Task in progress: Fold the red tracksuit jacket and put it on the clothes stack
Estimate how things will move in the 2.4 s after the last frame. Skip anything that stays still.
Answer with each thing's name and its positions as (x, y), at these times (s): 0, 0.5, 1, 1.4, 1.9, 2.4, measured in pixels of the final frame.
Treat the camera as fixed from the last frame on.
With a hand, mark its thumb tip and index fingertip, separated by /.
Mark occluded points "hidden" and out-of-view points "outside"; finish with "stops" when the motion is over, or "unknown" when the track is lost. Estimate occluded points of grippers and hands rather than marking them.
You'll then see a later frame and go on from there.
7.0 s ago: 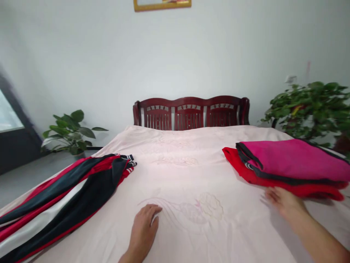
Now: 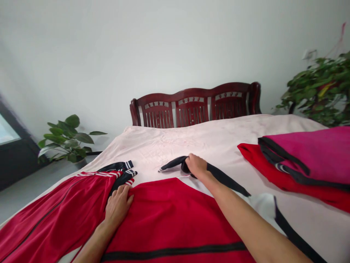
red tracksuit jacket with navy sleeves: (175, 226) (185, 230) (177, 224) (180, 221) (186, 230) (186, 230)
left hand: (132, 193)/(132, 190) (129, 188)/(125, 192) (126, 184)/(121, 177) (128, 184)/(128, 177) (152, 198)/(150, 184) (150, 243)/(153, 218)
right hand: (189, 156)/(190, 158) (299, 139)/(294, 129) (211, 171)/(215, 169) (226, 171)/(228, 170) (213, 193)/(212, 180) (237, 238)/(226, 212)

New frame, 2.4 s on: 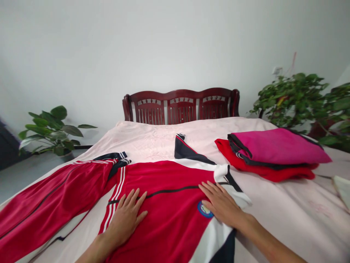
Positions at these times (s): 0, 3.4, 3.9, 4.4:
red tracksuit jacket with navy sleeves: (172, 205) (163, 211) stops
left hand: (143, 208)/(146, 192) (93, 221)/(112, 219) (99, 245)/(105, 225) outside/(110, 248)
right hand: (204, 198)/(199, 184) (215, 225)/(204, 211) (223, 219)/(203, 200) (209, 202)/(198, 191)

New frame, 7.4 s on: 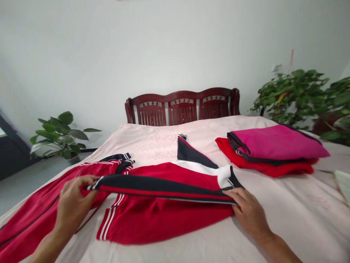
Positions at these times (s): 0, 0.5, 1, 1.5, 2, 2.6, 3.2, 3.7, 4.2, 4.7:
red tracksuit jacket with navy sleeves: (170, 199) (172, 201) (172, 201) (171, 213) (172, 211) (172, 211) (172, 211) (170, 206) (174, 211) (176, 208)
left hand: (98, 186)/(94, 186) (95, 228)/(99, 223) (111, 212)/(108, 206) (98, 233)/(99, 218) (145, 211)/(147, 194) (162, 183)/(164, 180) (142, 180)/(142, 173) (139, 178)/(140, 178) (127, 205)/(134, 205) (176, 180)/(178, 185)
right hand: (236, 202)/(224, 192) (238, 208)/(224, 200) (217, 200)/(218, 196) (224, 216)/(225, 213) (190, 205)/(185, 188) (179, 183)/(177, 174) (192, 163)/(193, 158) (195, 156)/(197, 156) (206, 178)/(206, 178) (193, 161)/(188, 156)

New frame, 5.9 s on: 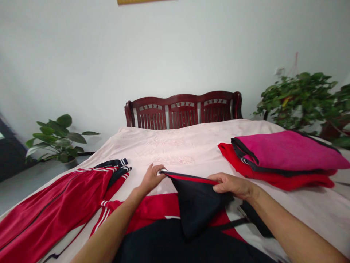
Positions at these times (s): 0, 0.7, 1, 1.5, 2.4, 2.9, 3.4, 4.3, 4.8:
red tracksuit jacket with navy sleeves: (178, 230) (175, 230) (174, 231) (172, 232) (167, 237) (168, 237) (171, 236) (173, 243) (174, 243)
left hand: (167, 176)/(168, 175) (128, 197)/(129, 193) (125, 190)/(123, 193) (127, 198)/(134, 193) (135, 220)/(138, 202) (134, 219)/(138, 202) (135, 219)/(138, 201) (71, 260)/(75, 261) (81, 245)/(86, 245)
right hand: (214, 191)/(202, 187) (210, 181)/(204, 175) (207, 188)/(208, 188) (205, 183)/(201, 176) (195, 235)/(194, 211) (244, 198)/(244, 194) (244, 200)/(245, 199) (211, 227)/(218, 230) (220, 224)/(224, 229)

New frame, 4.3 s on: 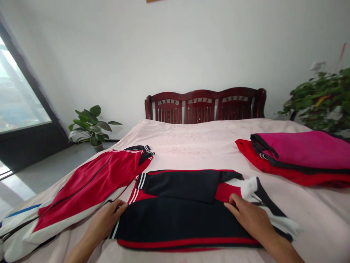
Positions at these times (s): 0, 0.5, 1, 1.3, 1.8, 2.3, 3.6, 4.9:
left hand: (124, 204)/(125, 206) (130, 197)/(131, 199) (164, 203)/(165, 187) (157, 183)/(158, 182) (152, 184)/(150, 174) (151, 184)/(150, 174) stops
right hand: (227, 203)/(233, 206) (235, 200)/(238, 206) (184, 199)/(186, 184) (190, 197)/(194, 184) (191, 197)/(194, 184) (191, 197)/(194, 184) (202, 187)/(206, 178) (167, 178)/(167, 172)

